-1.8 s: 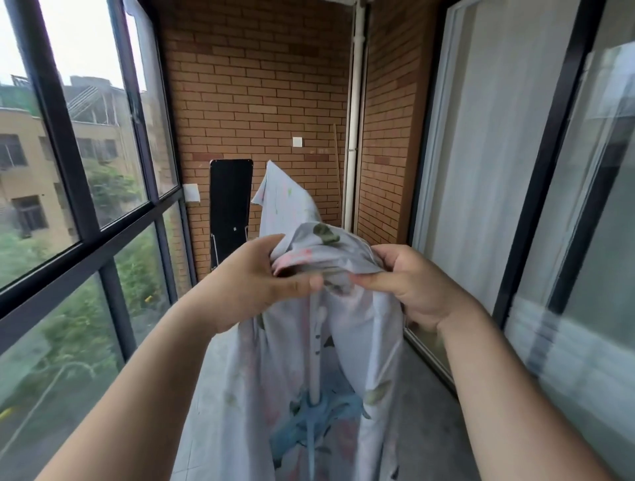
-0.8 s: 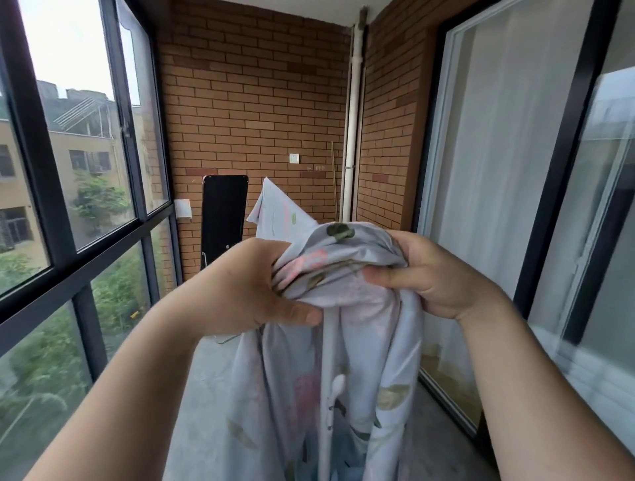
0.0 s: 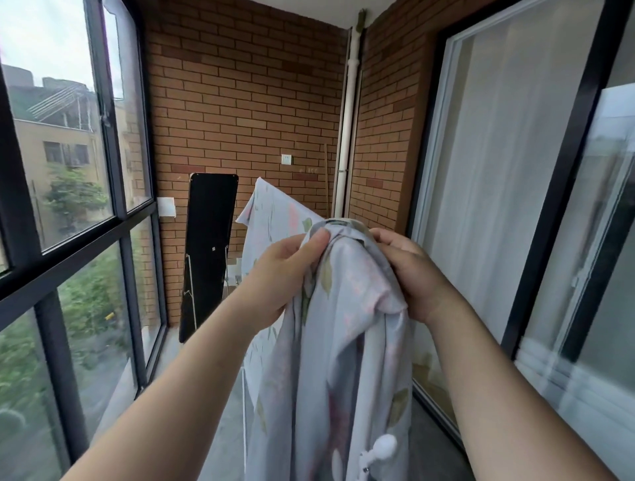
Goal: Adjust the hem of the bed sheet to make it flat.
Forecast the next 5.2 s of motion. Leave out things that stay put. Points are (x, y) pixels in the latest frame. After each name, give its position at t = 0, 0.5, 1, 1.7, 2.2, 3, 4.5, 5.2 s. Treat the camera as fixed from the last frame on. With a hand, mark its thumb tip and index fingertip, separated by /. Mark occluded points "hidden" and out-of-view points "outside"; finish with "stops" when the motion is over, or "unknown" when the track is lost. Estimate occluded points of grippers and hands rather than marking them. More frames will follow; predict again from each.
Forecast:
white floral bed sheet: (327, 322) (318, 319) (321, 315) (323, 303) (322, 299) (323, 294) (350, 302) (407, 375)
left hand: (329, 227)/(334, 259) (311, 217)/(314, 239) (301, 226)/(303, 207) (313, 213)/(311, 213) (295, 202)/(300, 208) (297, 205)/(298, 217) (336, 262)/(350, 258) (391, 327)/(415, 333)
right hand: (360, 238)/(350, 241) (342, 228)/(341, 230) (338, 230)/(336, 221) (329, 211)/(319, 213) (320, 212)/(312, 209) (311, 212)/(301, 212) (361, 250)/(345, 268) (407, 321)/(392, 353)

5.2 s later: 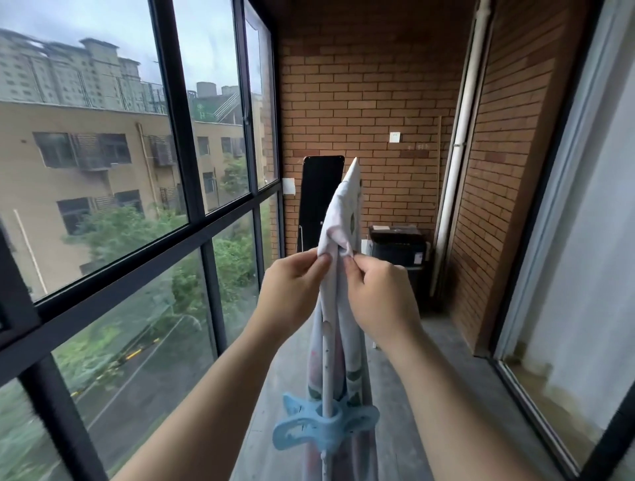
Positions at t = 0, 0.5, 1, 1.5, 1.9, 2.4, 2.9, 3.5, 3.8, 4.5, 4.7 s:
white floral bed sheet: (339, 288) (338, 293) (339, 303) (339, 305) (338, 305) (342, 311) (344, 326) (343, 315) (341, 322) (314, 444) (316, 438)
left hand: (330, 254)/(345, 261) (293, 250)/(299, 245) (259, 274)/(269, 283) (275, 287)/(285, 297) (253, 266)/(256, 287) (287, 300)/(283, 319) (260, 339)/(266, 341) (257, 359)/(261, 364) (283, 372)/(275, 380) (285, 445)/(283, 460) (307, 469)/(290, 455)
right hand: (345, 254)/(340, 276) (361, 254)/(357, 258) (385, 277)/(378, 274) (367, 287)/(369, 294) (392, 276)/(389, 289) (362, 292)/(367, 307) (397, 331)/(401, 327) (396, 368)/(398, 370) (386, 401)/(390, 405) (349, 462)/(350, 462) outside

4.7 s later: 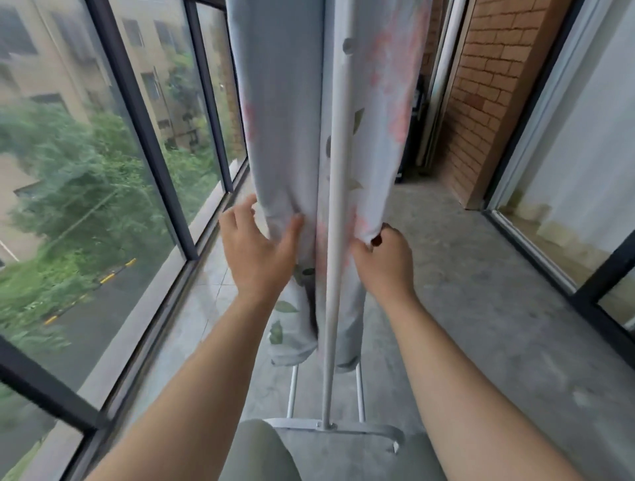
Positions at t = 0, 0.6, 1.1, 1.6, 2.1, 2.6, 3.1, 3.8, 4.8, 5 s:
white floral bed sheet: (308, 169) (360, 197) (357, 232) (309, 246) (304, 201) (231, 82) stops
left hand: (293, 216)/(262, 203) (302, 343)/(299, 358) (305, 389)/(309, 399) (308, 391)/(312, 398) (316, 395)/(297, 402) (572, 163)/(605, 174) outside outside outside outside
right hand: (356, 238)/(360, 248) (347, 343)/(352, 343) (355, 392)/(352, 390) (329, 399)/(330, 399) (350, 403)/(351, 387) (625, 128)/outside outside outside outside outside

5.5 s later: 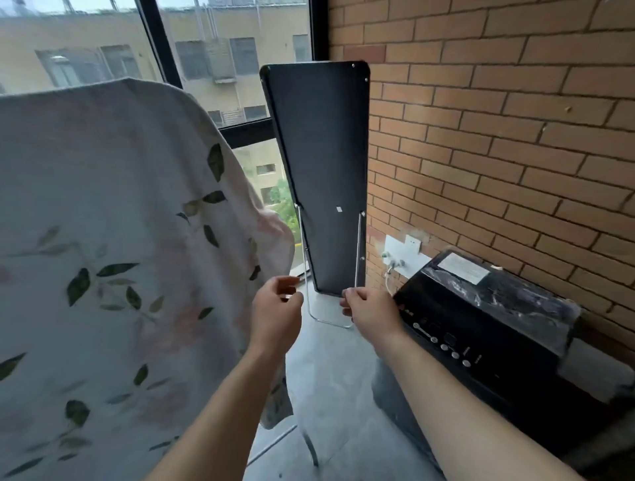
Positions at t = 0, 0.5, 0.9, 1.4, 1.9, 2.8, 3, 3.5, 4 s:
white floral bed sheet: (134, 283) (134, 283) (185, 214) (180, 212) (185, 209) (159, 166) (186, 179) (166, 155) (151, 155)
left hand: (297, 294)/(299, 280) (288, 227)/(291, 218) (277, 214)/(279, 207) (291, 183)/(269, 179) (259, 166)/(261, 158) (248, 94)/(246, 120) (200, 83)/(197, 87) (132, 66)/(124, 67) (80, 59)/(88, 60)
right hand: (347, 293)/(346, 311) (319, 225)/(314, 235) (292, 209)/(284, 226) (283, 191)/(267, 184) (278, 161)/(275, 157) (234, 102)/(225, 100) (226, 89)/(220, 86) (200, 69)/(166, 75) (76, 39)/(78, 68)

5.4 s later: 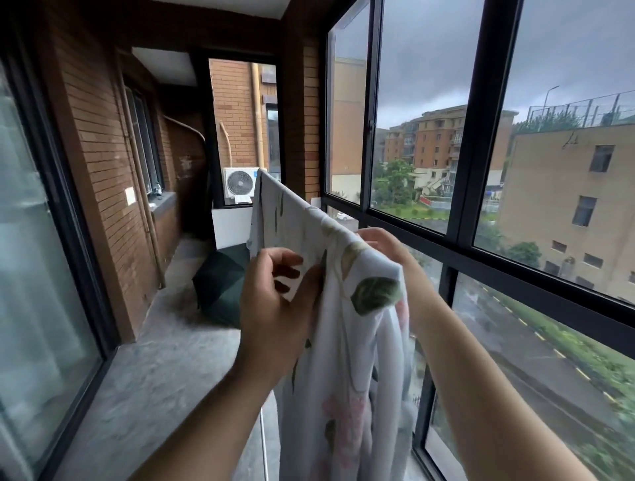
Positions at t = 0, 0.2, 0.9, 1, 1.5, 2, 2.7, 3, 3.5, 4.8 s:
white floral bed sheet: (332, 317) (346, 315) (379, 391) (400, 409) (416, 425) (407, 449) (406, 416) (403, 421) (377, 409) (318, 422)
left hand: (320, 264)/(301, 262) (355, 325)/(336, 330) (318, 320)/(317, 311) (342, 343)/(327, 300) (359, 320)/(371, 243) (355, 302)/(370, 240) (373, 303)/(357, 256) (328, 324)/(324, 267) (271, 355)/(287, 335) (265, 435)/(259, 476)
right hand: (352, 256)/(348, 260) (400, 318)/(388, 297) (451, 288)/(459, 269) (395, 321)/(422, 285) (405, 323)/(424, 280) (381, 322)/(391, 260) (430, 307)/(411, 323) (427, 343)/(464, 383) (434, 361)/(434, 388) (384, 421)/(413, 463)

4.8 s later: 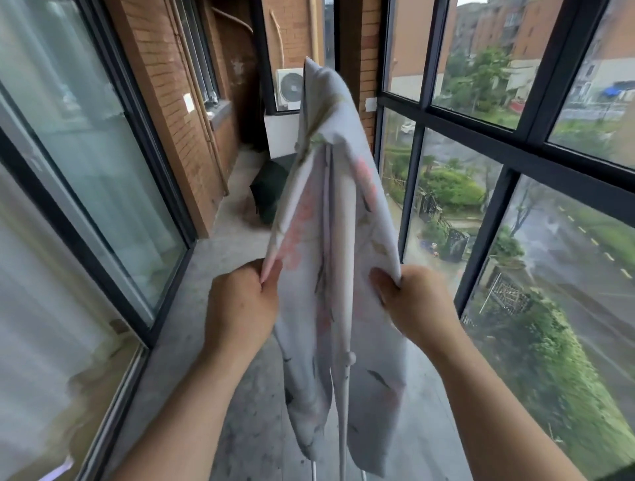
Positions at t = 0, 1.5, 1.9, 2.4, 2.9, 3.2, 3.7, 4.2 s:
white floral bed sheet: (322, 258) (337, 255) (342, 250) (335, 250) (321, 276) (322, 315) (322, 338) (351, 346)
left hand: (277, 256)/(274, 284) (257, 345)/(260, 357) (262, 362)/(264, 358) (281, 390)/(283, 396) (299, 390)/(295, 408) (306, 399)/(302, 406) (311, 440)/(309, 446) (327, 479)/(328, 479)
right hand: (382, 267)/(401, 299) (400, 353)/(397, 366) (398, 368)/(401, 360) (365, 373)/(368, 383) (357, 398)/(365, 408) (353, 405)/(357, 411) (353, 440)/(357, 448) (358, 480)/(353, 476)

